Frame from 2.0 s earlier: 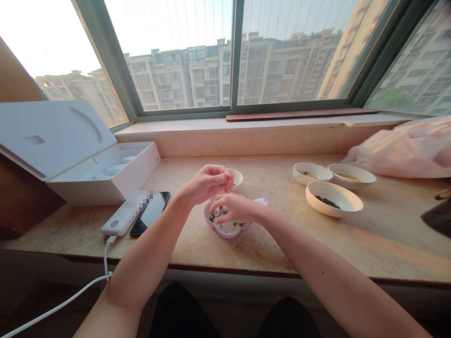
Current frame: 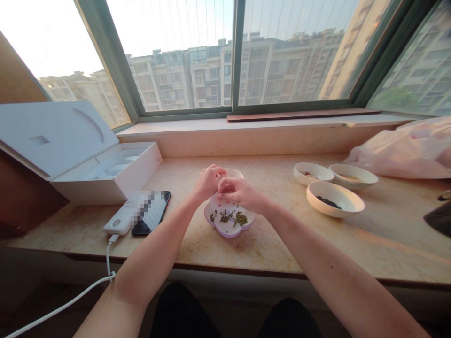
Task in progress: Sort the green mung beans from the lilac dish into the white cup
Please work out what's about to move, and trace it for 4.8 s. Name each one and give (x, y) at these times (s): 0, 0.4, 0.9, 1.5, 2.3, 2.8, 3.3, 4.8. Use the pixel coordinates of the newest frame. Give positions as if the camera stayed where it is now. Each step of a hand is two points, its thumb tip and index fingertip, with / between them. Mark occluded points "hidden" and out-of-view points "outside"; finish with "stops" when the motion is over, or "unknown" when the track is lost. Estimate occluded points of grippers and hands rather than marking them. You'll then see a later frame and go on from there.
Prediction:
pinch of green mung beans: (223, 190) (231, 178) (233, 176) (234, 176) (235, 175) (234, 176) (235, 176) hidden
pinch of green mung beans: hidden hidden hidden (241, 215) (237, 203) (234, 192) (232, 190) (223, 174)
left hand: (224, 179)/(226, 180) (233, 184)/(236, 188) (239, 201)/(239, 201) (242, 225)/(241, 218) (245, 200)/(233, 208) (241, 192)/(231, 199) (236, 188)/(231, 198) (226, 162)/(222, 177)
right hand: (217, 199)/(221, 196) (230, 180)/(233, 173) (233, 185)/(237, 171) (234, 184)/(239, 171) (237, 174)/(242, 165) (232, 184)/(230, 180) (236, 178)/(231, 177) (218, 212)/(215, 219)

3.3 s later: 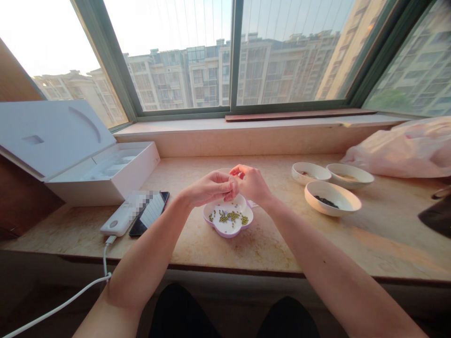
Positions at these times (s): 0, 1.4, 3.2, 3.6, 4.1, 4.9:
pinch of green mung beans: (230, 190) (221, 174) hidden hidden hidden hidden
pinch of green mung beans: hidden (216, 211) (230, 185) (230, 182) stops
pinch of green mung beans: hidden hidden hidden (234, 214) (234, 211) (236, 205)
left hand: (235, 188)/(230, 197) (224, 162)/(220, 177) (235, 225)/(231, 217) (235, 226)/(238, 216) (235, 219)/(234, 218) (243, 215)/(239, 214)
right hand: (234, 178)/(230, 177) (217, 212)/(214, 219) (233, 188)/(241, 185) (236, 186)/(244, 181) (232, 176)/(242, 174) (236, 180)/(228, 181)

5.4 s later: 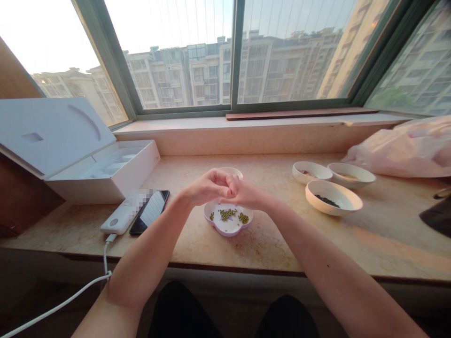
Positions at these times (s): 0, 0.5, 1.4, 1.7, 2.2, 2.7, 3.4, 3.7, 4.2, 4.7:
pinch of green mung beans: (230, 190) (227, 188) (229, 172) (225, 177) hidden hidden hidden hidden hidden hidden
pinch of green mung beans: hidden (225, 213) (222, 213) (221, 209) (219, 206) (217, 202) (231, 182) (231, 181) (233, 179) (233, 174)
left hand: (237, 195)/(228, 196) (228, 189)/(223, 193) (235, 171)/(236, 171) (226, 176)/(230, 179) (226, 174)/(226, 178) (228, 175)/(228, 180) (239, 219)/(241, 207) (230, 226)/(241, 214) (230, 216)/(234, 216) (233, 215)/(230, 217)
right hand: (221, 203)/(221, 200) (223, 227)/(218, 214) (223, 217)/(221, 220) (225, 214)/(219, 214) (225, 212)/(218, 212) (216, 212)/(215, 209) (232, 184)/(234, 182) (233, 182)/(238, 179) (237, 179)/(241, 177) (236, 173)/(240, 171)

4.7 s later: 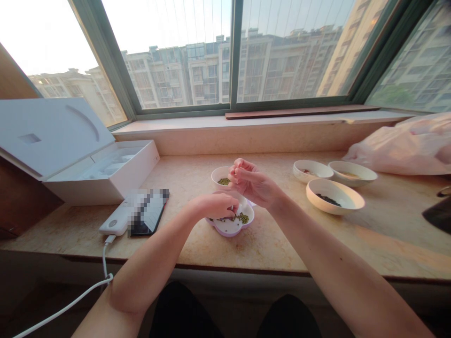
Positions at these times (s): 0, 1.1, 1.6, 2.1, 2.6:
pinch of green mung beans: (233, 209) (236, 191) (227, 186) (226, 190) (227, 191)
left hand: (233, 214)/(230, 217) (248, 183)/(231, 195) (230, 185)/(223, 190) (227, 193)/(219, 193) (228, 191)/(222, 192)
right hand: (235, 172)/(240, 170) (231, 177)/(228, 176) (221, 199)/(225, 203) (216, 223)/(209, 219) (216, 219)/(215, 220)

